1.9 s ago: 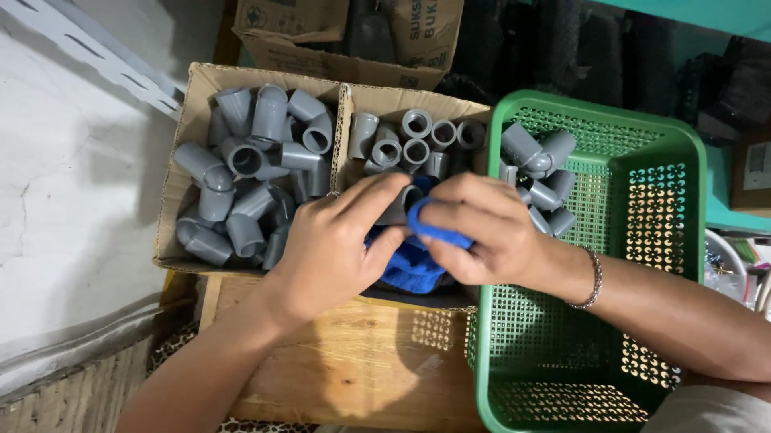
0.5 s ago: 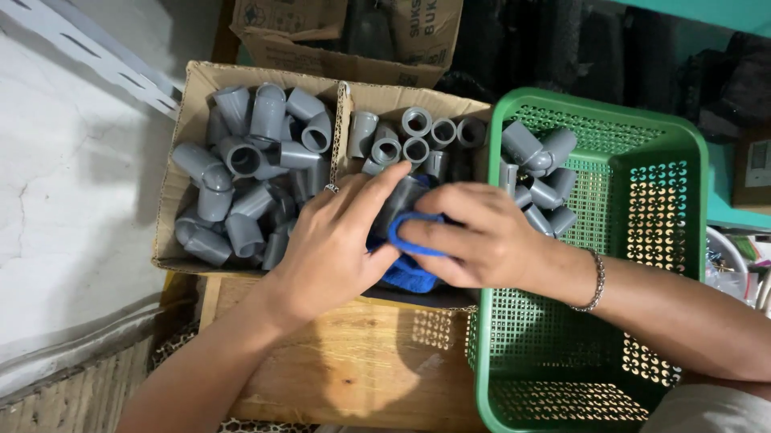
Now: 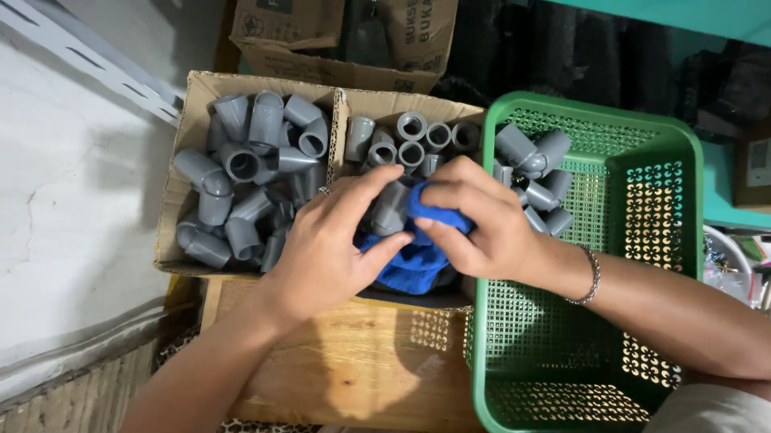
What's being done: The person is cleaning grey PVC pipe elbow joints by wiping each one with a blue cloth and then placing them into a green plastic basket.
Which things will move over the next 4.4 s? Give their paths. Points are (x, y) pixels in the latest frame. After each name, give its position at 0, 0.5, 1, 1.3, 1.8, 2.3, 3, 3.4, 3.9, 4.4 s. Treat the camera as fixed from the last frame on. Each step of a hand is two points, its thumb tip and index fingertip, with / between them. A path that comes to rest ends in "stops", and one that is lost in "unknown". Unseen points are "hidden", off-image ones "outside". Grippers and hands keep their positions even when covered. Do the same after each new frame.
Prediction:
blue cloth: (418, 247) (508, 220) (705, 346) (608, 299) (589, 291) (586, 284) (595, 285) (600, 295) (597, 303) (593, 303)
grey PVC elbow joint: (390, 208) (411, 183) (566, 254) (586, 225) (570, 198) (569, 192) (555, 208) (553, 207) (559, 198) (560, 198)
left hand: (409, 237)/(397, 171) (402, 209)/(379, 176) (543, 274)/(543, 252) (559, 224)/(562, 217) (554, 176)/(538, 159) (545, 175)/(524, 167) (523, 175)/(522, 176) (505, 238)/(526, 183) (517, 200)/(522, 198) (518, 191)/(553, 169)
right hand: (422, 221)/(422, 200) (573, 163)/(561, 141) (756, 235)/(752, 202) (597, 221)/(596, 199) (558, 212)/(562, 175) (564, 196)/(573, 170) (568, 205)/(580, 178) (553, 237)/(554, 200) (548, 224)/(548, 202) (551, 224)/(549, 202)

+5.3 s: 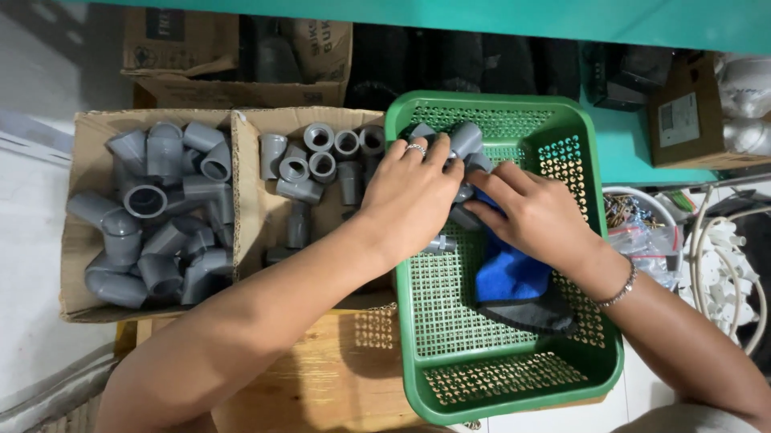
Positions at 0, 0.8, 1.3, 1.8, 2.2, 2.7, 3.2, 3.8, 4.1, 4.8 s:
blue cloth: (516, 272) (395, 251) (402, 252) (389, 265) (368, 283) (362, 295) (366, 286) (367, 279) (367, 287) (368, 278)
grey PVC elbow joint: (467, 180) (458, 184) (451, 186) stops
grey straight PVC coupling: (322, 166) (322, 166) (306, 177) (258, 222) (247, 208) (219, 208) (245, 221) (268, 234) (268, 231) (247, 221)
left hand: (444, 188)/(457, 162) (328, 233)/(320, 184) (317, 200)/(326, 185) (282, 203)/(290, 189) (301, 224)/(261, 172) (249, 210)/(266, 164) (292, 224)/(271, 173) (312, 241)/(310, 190) (310, 235)/(304, 192) (295, 231)/(276, 191)
right hand: (472, 203)/(472, 177) (347, 179)/(338, 148) (335, 178)/(320, 164) (350, 174)/(343, 163) (310, 196)/(313, 189) (279, 228)/(288, 215) (321, 204)/(325, 195) (342, 195)/(344, 183) (326, 211)/(316, 207) (330, 211)/(336, 190)

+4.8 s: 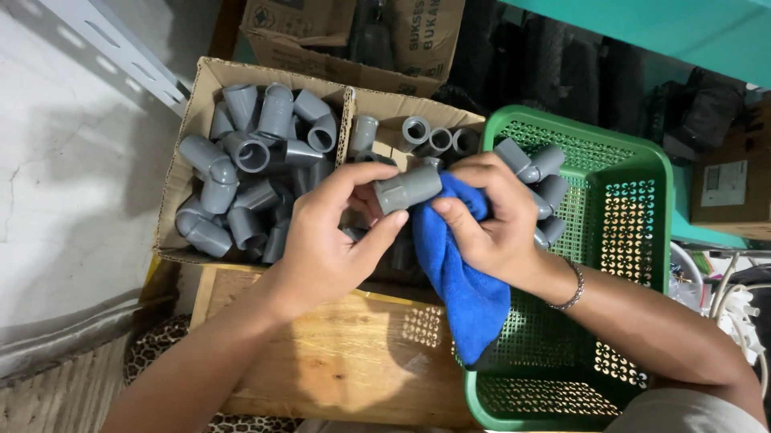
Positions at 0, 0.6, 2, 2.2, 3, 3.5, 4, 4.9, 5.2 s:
blue cloth: (463, 269) (458, 282) (458, 279) (457, 274) (453, 274) (455, 279) (455, 286) stops
grey straight PVC coupling: (407, 189) (392, 212) (393, 189) (388, 195) (387, 205) (393, 197) stops
left hand: (404, 210)/(398, 169) (403, 211)/(406, 185) (397, 201)/(402, 161) (379, 189)/(398, 149) (387, 214)/(396, 210) (402, 216)/(409, 181) (402, 224)/(410, 179) (393, 228)/(406, 179) (388, 229)/(404, 178)
right hand: (440, 198)/(445, 180) (415, 215)/(419, 202) (423, 202)/(428, 198) (438, 192)/(437, 187) (428, 207)/(432, 194) (421, 218)/(416, 199) (417, 229)/(405, 211) (414, 228)/(403, 214) (411, 229)/(398, 217)

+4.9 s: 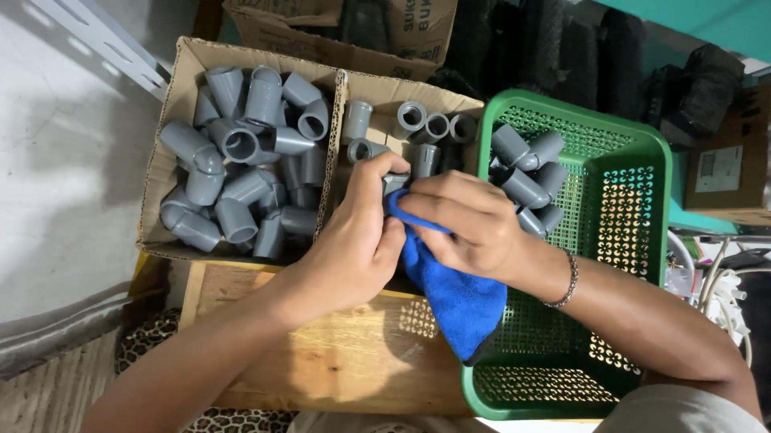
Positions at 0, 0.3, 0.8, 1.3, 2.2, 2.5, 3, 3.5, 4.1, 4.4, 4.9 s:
left hand: (391, 218)/(405, 167) (385, 219)/(402, 166) (403, 204)/(390, 135) (410, 217)/(412, 169) (404, 215)/(405, 169) (394, 217)/(404, 169) (394, 215)/(401, 169) (406, 216)/(407, 171) (406, 215)/(404, 177) (411, 211)/(400, 149) (419, 218)/(416, 176)
right hand: (413, 218)/(402, 203) (411, 220)/(396, 207) (422, 198)/(424, 180) (428, 193)/(443, 188) (419, 208)/(419, 192) (412, 219)/(408, 202) (415, 219)/(406, 201) (425, 211)/(417, 190) (440, 181)/(442, 175) (436, 182)/(438, 173) (437, 191)/(439, 180)

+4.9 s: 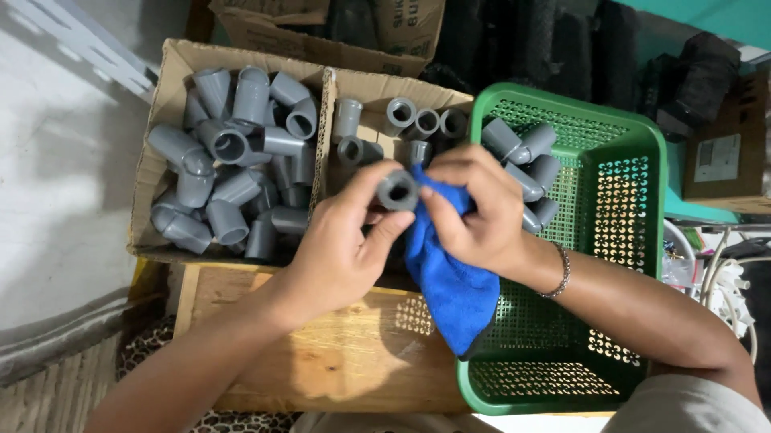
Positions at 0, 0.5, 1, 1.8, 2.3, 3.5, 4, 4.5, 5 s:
grey straight PVC coupling: (398, 192) (405, 199) (381, 186) (372, 191) (382, 190) (379, 189) (386, 202) (391, 178) (362, 184)
left hand: (409, 215)/(405, 173) (405, 208)/(404, 174) (393, 198)/(389, 160) (388, 203)/(384, 162) (370, 208)/(383, 168) (385, 206)/(380, 172) (390, 200)/(391, 175) (397, 191)/(398, 152) (385, 193)/(379, 151)
right hand: (426, 187)/(428, 176) (441, 178)/(442, 170) (413, 189)/(400, 173) (421, 191)/(402, 177) (399, 225)/(391, 211) (402, 207)/(406, 203) (410, 184)/(411, 181) (437, 184)/(435, 169) (401, 227)/(397, 183)

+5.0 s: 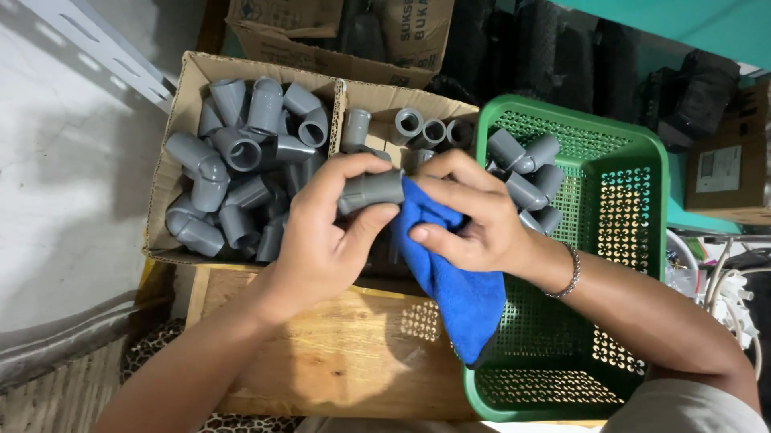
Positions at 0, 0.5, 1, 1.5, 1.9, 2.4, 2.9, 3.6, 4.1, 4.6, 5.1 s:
blue cloth: (455, 274) (456, 286) (459, 272) (462, 269) (460, 279) (464, 276) (463, 272) (456, 255) (457, 263) (456, 260) (460, 269)
grey straight PVC coupling: (371, 191) (386, 218) (398, 199) (390, 190) (378, 199) (387, 198) (390, 190) (386, 193) (387, 198) stops
left hand: (393, 200)/(388, 160) (403, 230)/(400, 207) (400, 219)/(395, 173) (394, 208)/(379, 176) (366, 186)/(367, 211) (396, 215)/(378, 182) (396, 209)/(385, 168) (398, 208)/(389, 162) (398, 210)/(393, 169) (396, 204)/(396, 176) (406, 211)/(392, 181)
right hand: (409, 233)/(405, 191) (417, 225)/(390, 214) (447, 206)/(445, 191) (428, 241)/(429, 180) (420, 226)/(405, 198) (425, 218)/(411, 189) (436, 210)/(419, 176) (419, 190)/(426, 162) (419, 192)/(428, 180) (422, 189)/(425, 176) (424, 206)/(429, 183)

